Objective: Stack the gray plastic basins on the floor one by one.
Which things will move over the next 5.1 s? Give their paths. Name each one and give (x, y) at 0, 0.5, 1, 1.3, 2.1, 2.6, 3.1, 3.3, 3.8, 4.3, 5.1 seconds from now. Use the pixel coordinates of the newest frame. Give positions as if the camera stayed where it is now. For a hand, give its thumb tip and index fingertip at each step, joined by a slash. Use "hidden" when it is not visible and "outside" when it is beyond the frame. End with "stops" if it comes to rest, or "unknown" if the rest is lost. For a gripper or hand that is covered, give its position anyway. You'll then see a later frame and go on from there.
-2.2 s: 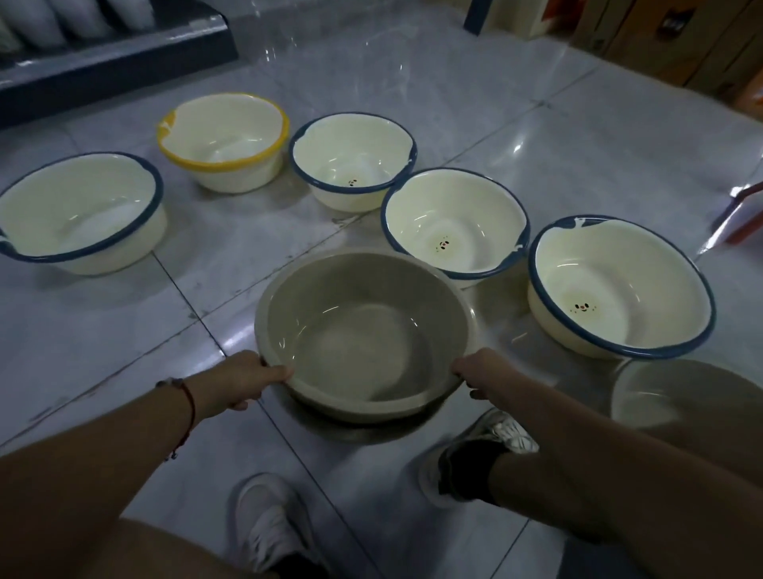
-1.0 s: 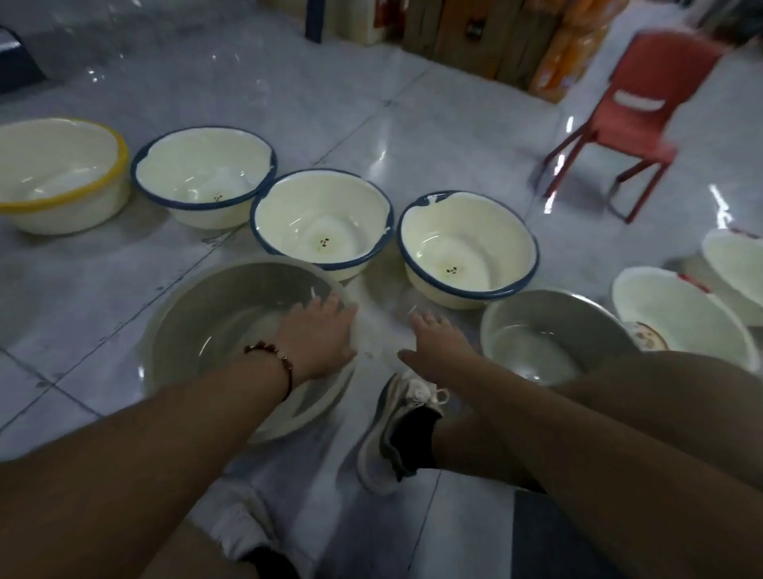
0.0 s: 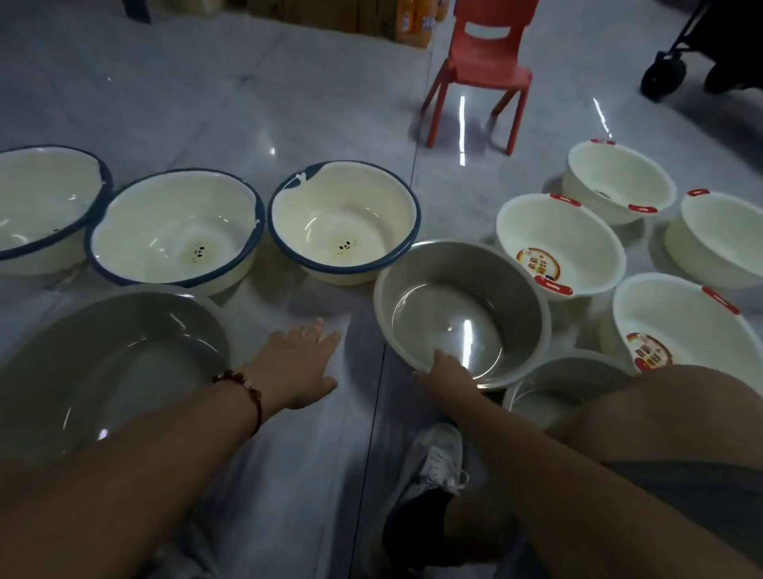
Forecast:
gray plastic basin: (113, 370) (113, 370) (113, 370) (113, 370) (113, 370) (113, 370) (113, 370) (113, 370) (286, 462) (334, 408) (399, 333)
gray plastic basin: (461, 313) (464, 314) (474, 308) (470, 318) (300, 276) (99, 382) (111, 398) (132, 380) (285, 356) (393, 342) (401, 330)
left hand: (336, 376)/(336, 325) (340, 364)/(341, 321) (338, 360)/(338, 318) (328, 360)/(328, 315) (85, 306)/(118, 331) outside outside outside (180, 432)/(167, 398) (323, 386)/(314, 382) (598, 379)/(606, 338)
right hand: (412, 374)/(433, 364) (463, 360)/(454, 359) (485, 324)/(484, 333) (507, 328)/(509, 339) (362, 286)/(369, 306) (152, 370)/(173, 379) (181, 375)/(192, 373) (217, 373)/(228, 372) (373, 365)/(379, 364) (470, 374)/(499, 365) (622, 435)/(671, 403)

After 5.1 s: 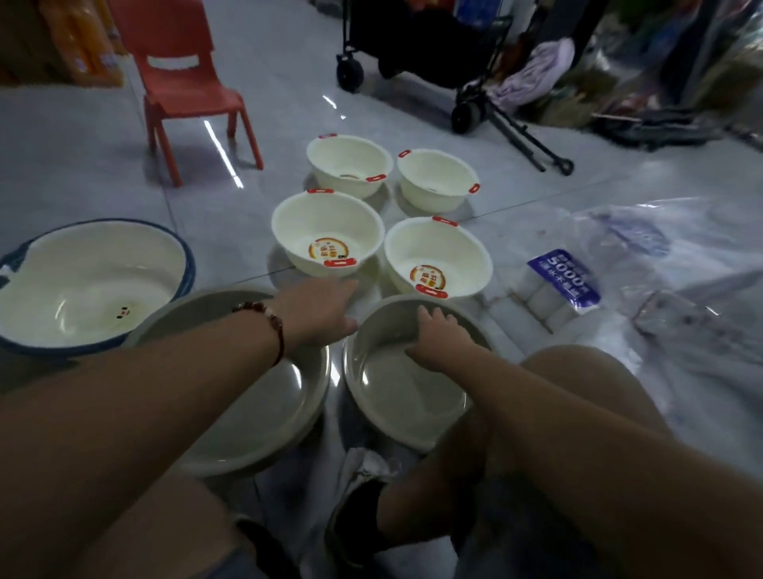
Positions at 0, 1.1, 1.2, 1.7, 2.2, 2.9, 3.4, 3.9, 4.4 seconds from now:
gray plastic basin: (417, 372) (429, 364) (428, 364) (432, 351) (409, 339) (247, 287) (195, 328) (233, 362) (255, 377)
left hand: (361, 318)/(357, 287) (315, 378)/(310, 336) (311, 380)/(307, 338) (319, 364)/(310, 339) (330, 350)/(314, 341) (166, 341)/(164, 340) (113, 398)/(85, 391) (158, 419)/(143, 430) (164, 436)/(118, 406)
right hand: (405, 344)/(423, 305) (371, 413)/(377, 397) (381, 405)/(380, 397) (392, 370)/(391, 364) (417, 334)/(410, 329) (338, 294)/(319, 269) (286, 319)/(299, 311) (314, 336)/(316, 333) (331, 370)/(343, 338)

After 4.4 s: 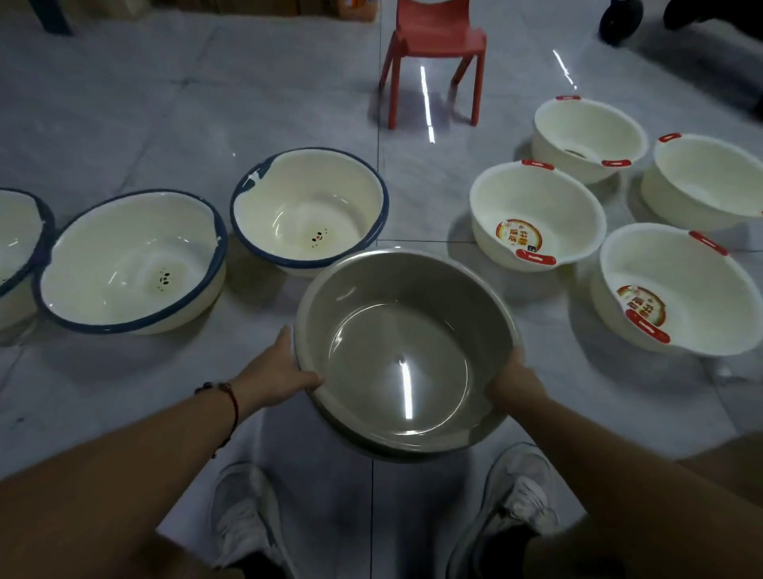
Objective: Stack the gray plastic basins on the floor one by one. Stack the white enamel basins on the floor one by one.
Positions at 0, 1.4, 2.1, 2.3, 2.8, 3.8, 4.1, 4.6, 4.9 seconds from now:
white enamel basin with blue rim: (310, 209) (310, 209) (310, 209) (316, 210) (286, 165) (104, 215) (139, 238) (171, 274) (156, 264)
left hand: (325, 379)/(298, 331) (136, 403)/(103, 324) (192, 265)/(183, 232) (198, 264)/(190, 236) (98, 190)/(98, 178) outside (10, 244)/(4, 247) (59, 294)/(52, 297) (36, 268)/(31, 264)
right hand: (491, 383)/(515, 352) (316, 353)/(334, 281) (311, 238)/(337, 217) (336, 230)/(359, 239) (316, 171)/(323, 176) (163, 181)/(172, 177) (194, 206)/(202, 205) (225, 247)/(234, 244) (175, 221)/(197, 198)

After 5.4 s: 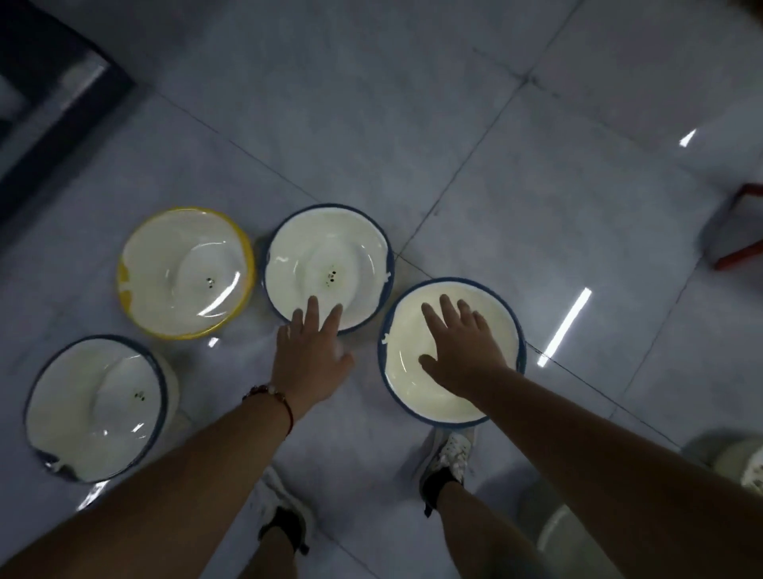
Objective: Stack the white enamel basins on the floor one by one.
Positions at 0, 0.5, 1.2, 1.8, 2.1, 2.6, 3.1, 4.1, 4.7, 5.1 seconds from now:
white enamel basin with blue rim: (99, 407) (99, 407) (99, 407) (99, 407) (115, 399) (92, 405) (60, 332) (187, 272) (195, 273) (187, 271)
left hand: (353, 351)/(337, 301) (114, 450)/(86, 412) (43, 480)/(23, 450) (64, 474)/(51, 454) (57, 476)/(47, 459) (32, 462)/(32, 464) outside (121, 298)/(114, 306) (134, 304)/(127, 308) (132, 292)/(137, 291)
right hand: (418, 352)/(427, 299) (196, 415)/(202, 362) (92, 435)/(76, 397) (109, 415)/(131, 378) (135, 403)/(161, 380) (121, 387)/(120, 381) (91, 304)/(98, 297) (218, 299)/(239, 288) (229, 307)/(245, 297) (225, 301)/(236, 295)

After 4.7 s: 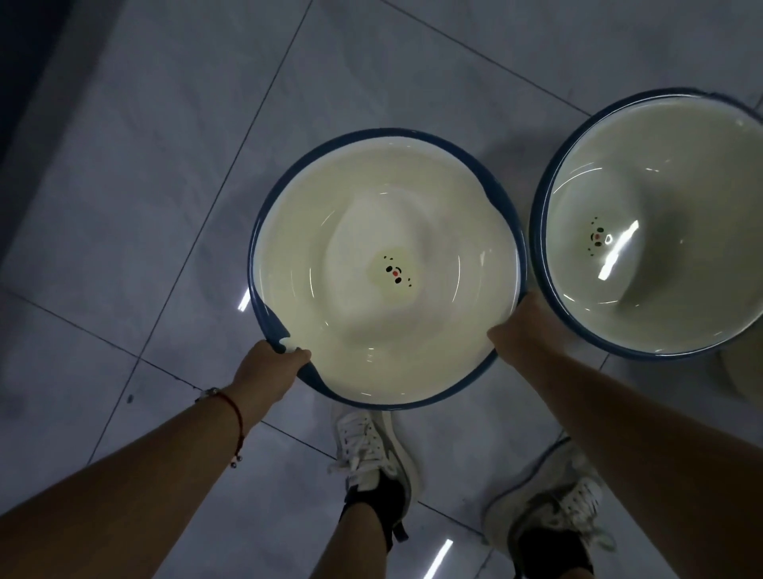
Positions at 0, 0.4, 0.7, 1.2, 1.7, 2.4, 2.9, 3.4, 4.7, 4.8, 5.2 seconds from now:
white enamel basin with blue rim: (387, 269) (385, 270) (428, 259) outside outside outside outside outside outside outside hidden
white enamel basin with yellow rim: hidden hidden (447, 391) (675, 415) outside hidden hidden outside hidden hidden hidden
white enamel basin with blue rim: (656, 223) (656, 223) (656, 223) (656, 223) (656, 223) (656, 223) (656, 223) (656, 223) outside outside outside
left hand: (309, 349)/(301, 361) (306, 330)/(310, 325) (309, 288)/(316, 301) outside/(639, 166) outside outside outside (586, 299)/(602, 254) outside outside outside
right hand: (496, 332)/(511, 306) (493, 323)/(499, 306) (558, 288)/(559, 282) outside outside outside outside (745, 360)/outside outside outside outside

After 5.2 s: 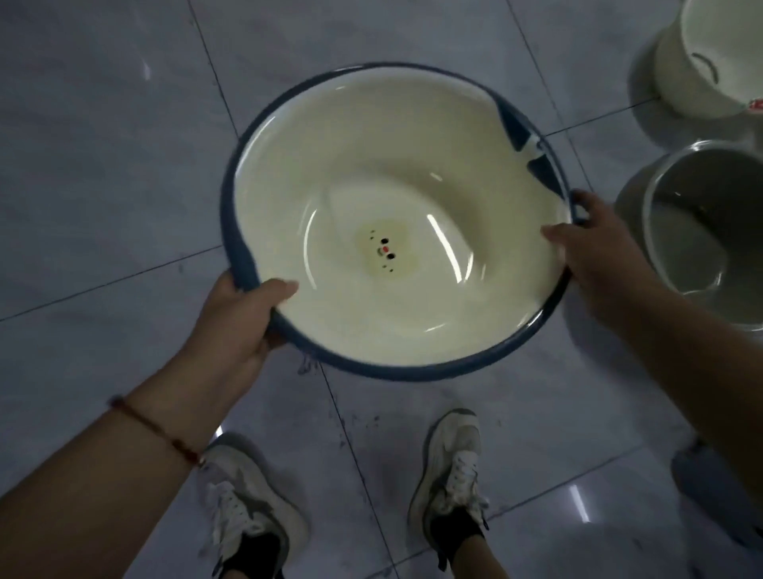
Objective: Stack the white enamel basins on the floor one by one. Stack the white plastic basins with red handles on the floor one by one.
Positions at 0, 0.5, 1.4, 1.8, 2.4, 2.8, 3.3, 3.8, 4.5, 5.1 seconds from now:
white enamel basin with blue rim: (397, 221) (451, 258) (490, 299) (490, 299) (490, 299) (490, 299) (490, 299) (490, 299) hidden hidden
left hand: (294, 284)/(282, 265) (355, 287)/(353, 283) (428, 266)/(401, 196) unknown
right hand: (543, 225)/(557, 193) (541, 303)/(555, 281) (630, 311)/(673, 267) unknown

